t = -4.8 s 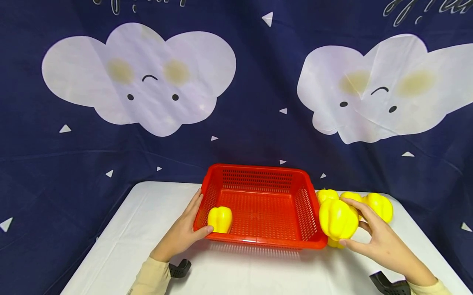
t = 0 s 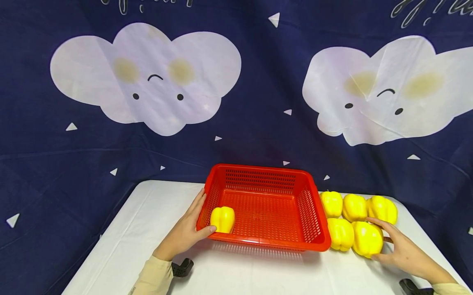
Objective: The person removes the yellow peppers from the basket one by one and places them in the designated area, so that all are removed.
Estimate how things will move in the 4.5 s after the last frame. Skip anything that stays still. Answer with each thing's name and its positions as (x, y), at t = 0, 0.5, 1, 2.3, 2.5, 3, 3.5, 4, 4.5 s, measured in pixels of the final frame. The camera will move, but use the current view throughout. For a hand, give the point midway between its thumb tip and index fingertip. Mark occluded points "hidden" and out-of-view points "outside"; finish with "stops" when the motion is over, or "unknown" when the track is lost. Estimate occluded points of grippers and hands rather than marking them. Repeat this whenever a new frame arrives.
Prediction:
right hand: (370, 239) (370, 234) (360, 221) (286, 191) (276, 190) (254, 189) (233, 193) (224, 202) (221, 212)

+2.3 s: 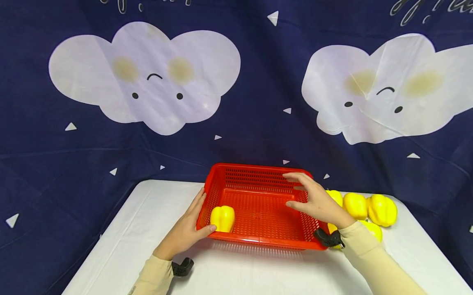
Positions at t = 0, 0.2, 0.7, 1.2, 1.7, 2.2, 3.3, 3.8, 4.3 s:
yellow bell pepper: (222, 219) (222, 219) (222, 219) (222, 219) (222, 219) (222, 219) (223, 218) (223, 216) (225, 209)
right hand: (286, 190) (276, 189) (254, 188) (233, 192) (223, 201) (221, 211) (221, 221) (221, 220) (222, 211)

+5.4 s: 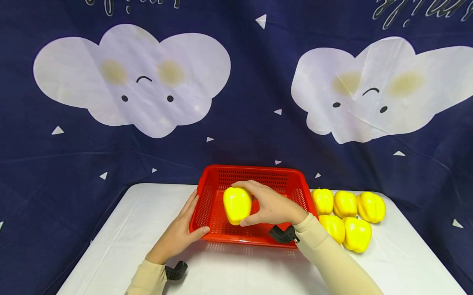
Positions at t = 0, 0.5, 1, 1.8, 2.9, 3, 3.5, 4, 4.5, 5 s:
yellow bell pepper: (237, 205) (250, 206) (271, 212) (303, 218) (351, 227) (355, 227) (370, 228) (382, 229) (389, 229) (394, 234)
right hand: (236, 205) (250, 207) (270, 213) (304, 219) (352, 228) (357, 229) (372, 230) (385, 230) (392, 230) (398, 233)

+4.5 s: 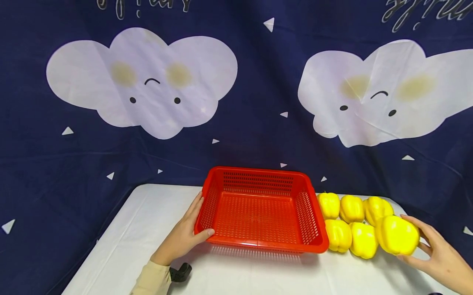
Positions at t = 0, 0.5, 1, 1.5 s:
yellow bell pepper: (398, 235) (403, 240) (397, 244) (393, 244)
right hand: (401, 236) (407, 239) (401, 244) (397, 245)

